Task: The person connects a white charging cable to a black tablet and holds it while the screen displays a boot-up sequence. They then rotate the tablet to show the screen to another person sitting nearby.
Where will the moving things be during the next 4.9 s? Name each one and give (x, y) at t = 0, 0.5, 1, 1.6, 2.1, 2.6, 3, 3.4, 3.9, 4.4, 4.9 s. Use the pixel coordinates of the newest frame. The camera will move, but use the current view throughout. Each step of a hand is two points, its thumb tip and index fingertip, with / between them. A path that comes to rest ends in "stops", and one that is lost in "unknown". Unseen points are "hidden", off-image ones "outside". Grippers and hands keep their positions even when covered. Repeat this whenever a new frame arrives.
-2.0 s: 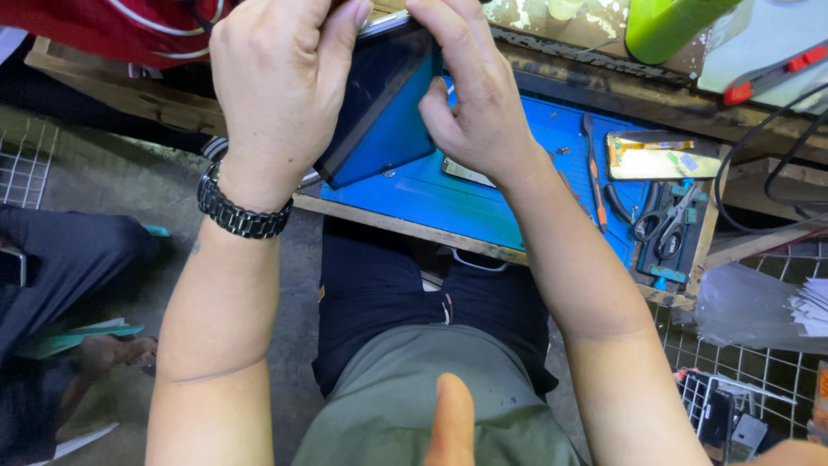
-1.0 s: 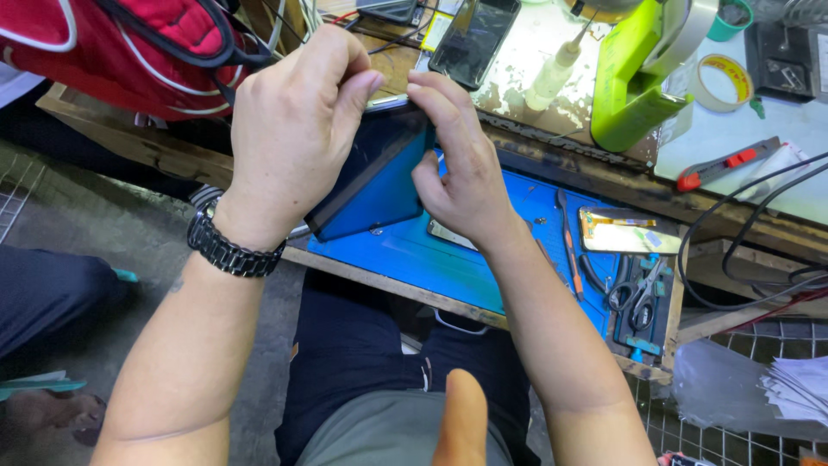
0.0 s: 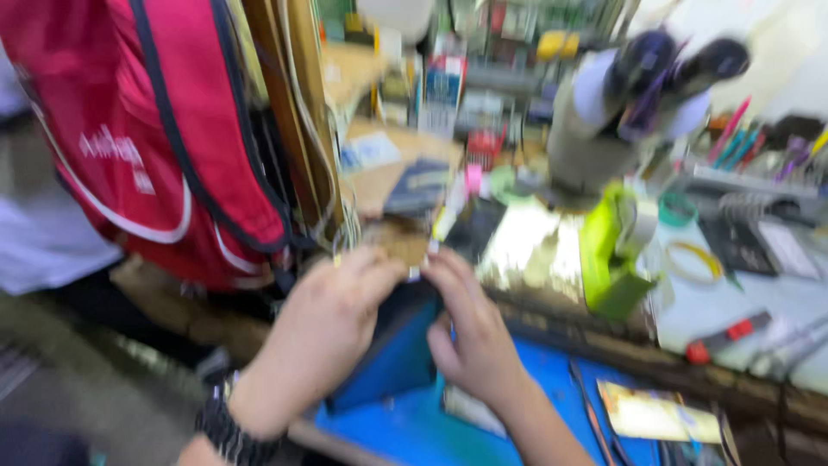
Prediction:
black tablet: (382, 347) (395, 293) (394, 295) (393, 295) stops
left hand: (389, 273)/(414, 252) (387, 254)/(409, 237) (398, 260)/(420, 240) (398, 259)/(420, 239) stops
right hand: (437, 307)/(416, 246) (448, 284)/(432, 234) (449, 280)/(434, 233) (451, 280)/(430, 234) stops

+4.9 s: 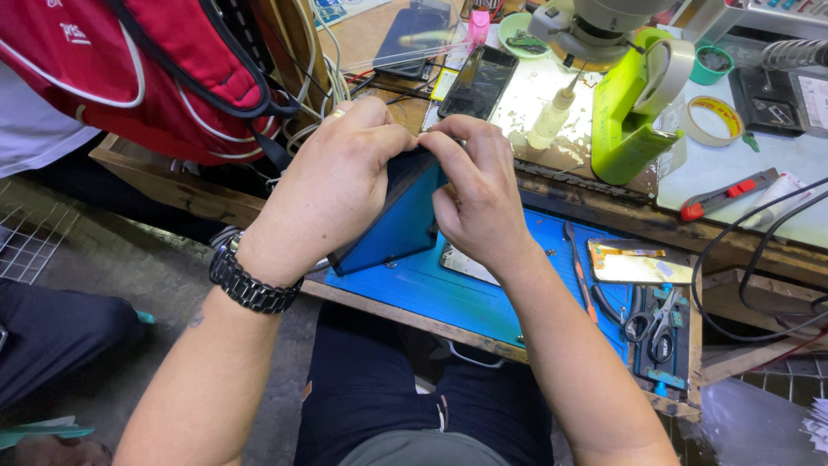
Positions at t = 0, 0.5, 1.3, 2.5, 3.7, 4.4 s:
black tablet: (383, 207) (377, 209) (361, 213) stops
left hand: (387, 155)/(409, 145) (382, 152)/(399, 148) (370, 148)/(398, 143) (377, 148)/(388, 144) stops
right hand: (450, 186)/(427, 138) (447, 182)/(423, 136) (444, 179)/(417, 139) (443, 177)/(413, 143) (439, 182)/(416, 129) (443, 183)/(434, 119)

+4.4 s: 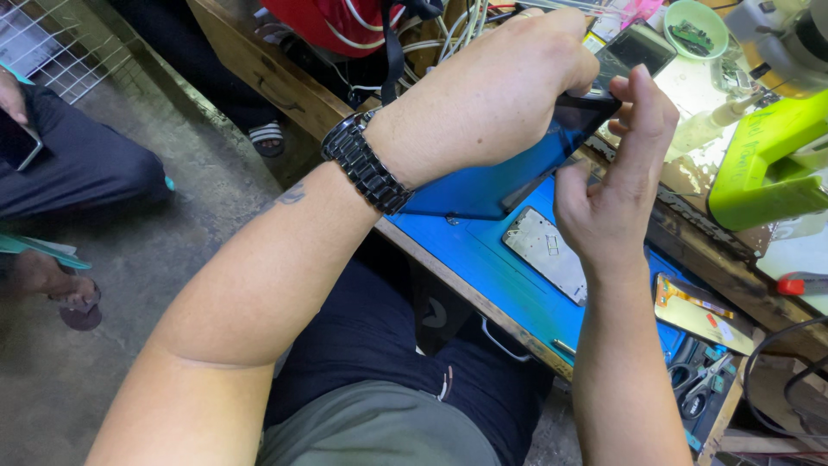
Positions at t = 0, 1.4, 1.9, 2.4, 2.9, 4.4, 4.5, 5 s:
black tablet: (492, 160) (489, 161) (494, 154) (489, 155) (494, 157) (502, 242) stops
left hand: (553, 94)/(571, 92) (552, 81)/outside (518, 49)/(526, 45) (468, 76)/(473, 67) (425, 111)/(444, 124) (448, 179)/(463, 206) stops
right hand: (586, 162)/(638, 83) (585, 163)/(628, 86) (582, 162)/(604, 96) (569, 167)/(600, 100) (564, 159)/(602, 85) (576, 190)/(587, 169) stops

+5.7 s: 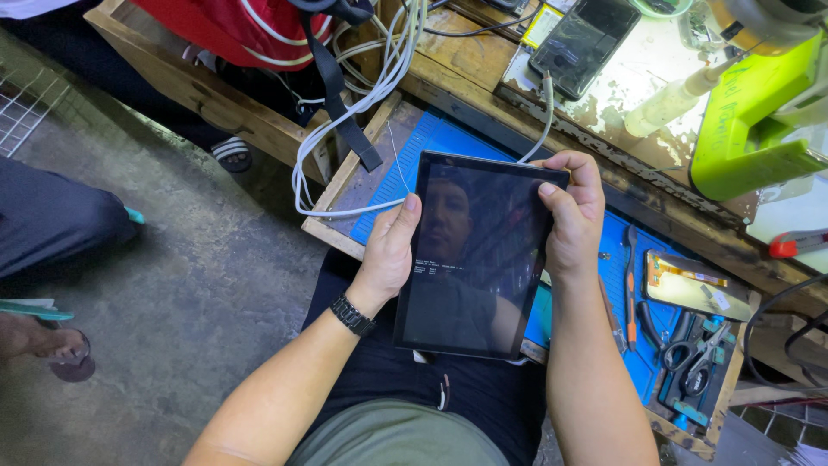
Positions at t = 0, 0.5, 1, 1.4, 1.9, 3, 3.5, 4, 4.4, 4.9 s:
black tablet: (475, 255) (475, 255) (476, 256) (475, 256) (474, 260) (471, 268) (468, 273) (465, 274) (462, 295) (478, 365)
left hand: (411, 196)/(433, 223) (412, 199)/(435, 223) (413, 198)/(430, 228) (412, 199)/(446, 209) (414, 200)/(447, 204) (475, 173)/(482, 173) (482, 177)/(495, 177) (479, 175)/(493, 181) (466, 215)/(477, 210) (454, 366)/(488, 333)
right hand: (545, 187)/(554, 164) (544, 188)/(542, 165) (543, 187)/(535, 164) (545, 182)/(540, 165) (541, 183)/(539, 168) (528, 179)/(538, 171) (524, 181)/(520, 174) (522, 182)/(523, 171) (524, 227)/(539, 201) (535, 374)/(558, 320)

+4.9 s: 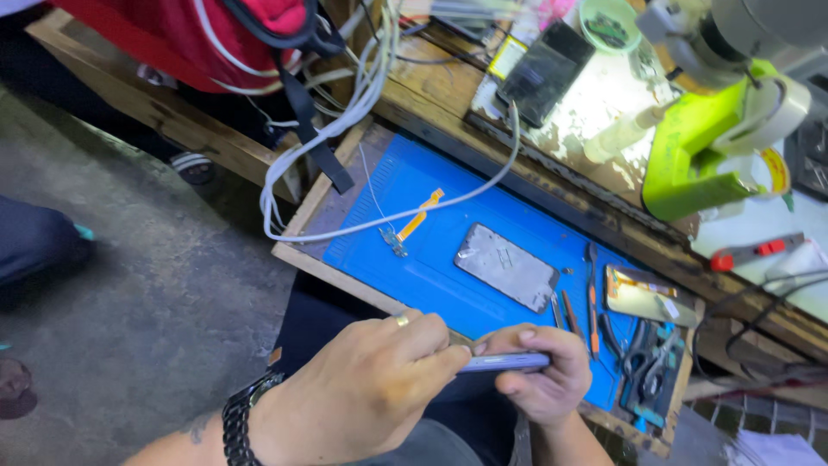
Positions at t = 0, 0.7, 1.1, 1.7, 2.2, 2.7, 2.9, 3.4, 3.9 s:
black tablet: (453, 386) (498, 443) (500, 438) (477, 402) (470, 381) (468, 386) (471, 388) (469, 388) (465, 384)
left hand: (431, 389)/(463, 356) (473, 448)/(504, 416) (480, 443)/(519, 420) (468, 392)/(515, 382) (468, 353)/(502, 353) (467, 349)/(502, 349) (463, 347)/(502, 348) (459, 344)/(499, 345) (462, 340)/(500, 341)
right hand: (506, 390)/(527, 337) (529, 460)/(542, 416) (527, 451)/(548, 411) (512, 411)/(531, 378) (512, 380)/(525, 340) (508, 375)/(518, 342) (509, 376)/(519, 343) (509, 373)/(517, 347) (509, 368)/(519, 344)

